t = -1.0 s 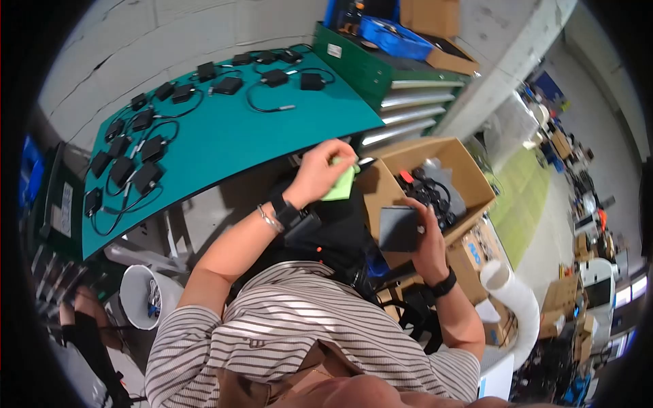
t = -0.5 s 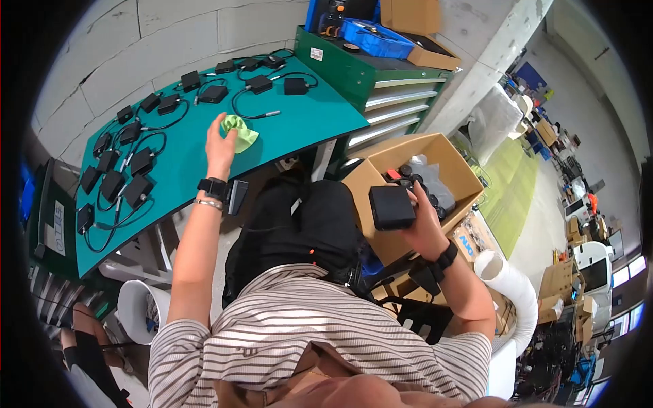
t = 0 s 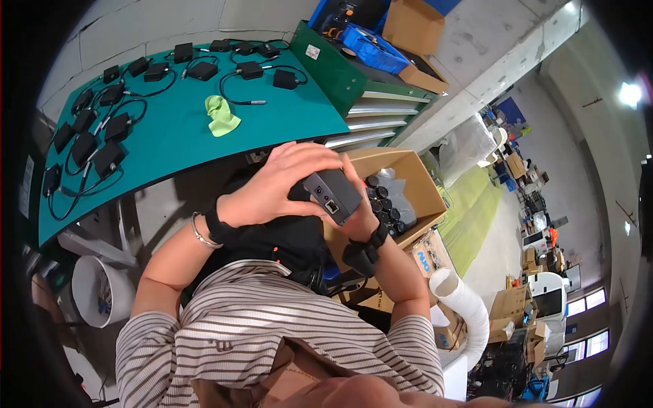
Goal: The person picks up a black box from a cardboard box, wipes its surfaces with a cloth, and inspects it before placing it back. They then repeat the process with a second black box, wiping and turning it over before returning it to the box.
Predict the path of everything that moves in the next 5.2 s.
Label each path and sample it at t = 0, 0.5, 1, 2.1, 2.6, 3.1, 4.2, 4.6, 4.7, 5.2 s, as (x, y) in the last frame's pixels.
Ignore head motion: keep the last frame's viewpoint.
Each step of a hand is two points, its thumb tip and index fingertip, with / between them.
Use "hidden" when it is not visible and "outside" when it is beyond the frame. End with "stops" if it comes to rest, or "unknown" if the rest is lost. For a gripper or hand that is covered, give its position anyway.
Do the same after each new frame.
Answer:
black box with cable: (331, 195) (308, 176) (324, 180) (355, 193) (363, 188) (365, 187) (359, 186) (331, 171) (324, 155) (330, 170)
left hand: (318, 212)/(334, 163) (300, 188)/(299, 163) (318, 191)/(317, 168) (341, 197)/(348, 171) (331, 198)/(336, 160) (331, 203)/(333, 163) (341, 199)/(347, 163) (327, 181)/(335, 157) (323, 171)/(325, 145) (329, 178)/(332, 158)
right hand: (323, 200)/(333, 154) (350, 182)/(293, 208) (343, 191)/(361, 173) (358, 207)/(368, 184) (370, 204)/(382, 181) (371, 200)/(386, 180) (357, 204)/(372, 175) (369, 208)/(389, 178) (374, 206)/(391, 180) (379, 210)/(383, 191)

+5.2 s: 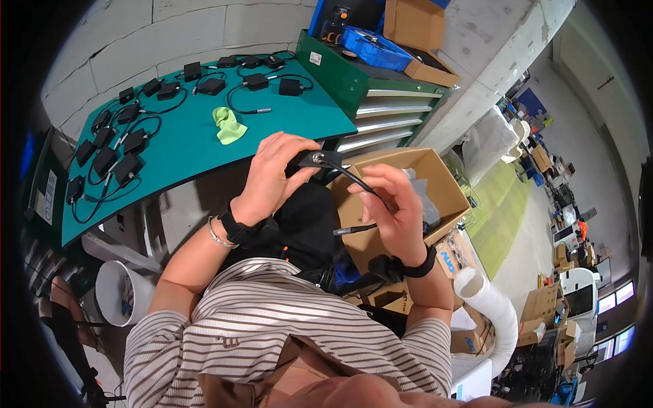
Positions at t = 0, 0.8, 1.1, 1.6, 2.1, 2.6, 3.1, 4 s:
black box with cable: (315, 161) (331, 214) (351, 232) (328, 240) (326, 240) (338, 241) (351, 244) (338, 212)
left hand: (316, 170)/(315, 149) (329, 184)/(338, 155) (346, 220)/(368, 198) (323, 164)/(344, 154) (317, 158)/(340, 150) (327, 171)/(330, 143) (342, 250)/(340, 233) (338, 217)/(334, 195)
right hand: (364, 196)/(365, 175) (350, 189)/(353, 184) (366, 182)/(367, 184) (380, 175)/(383, 204) (391, 172)/(384, 207) (401, 167)/(393, 199) (412, 155)/(393, 175) (365, 190)/(354, 183)

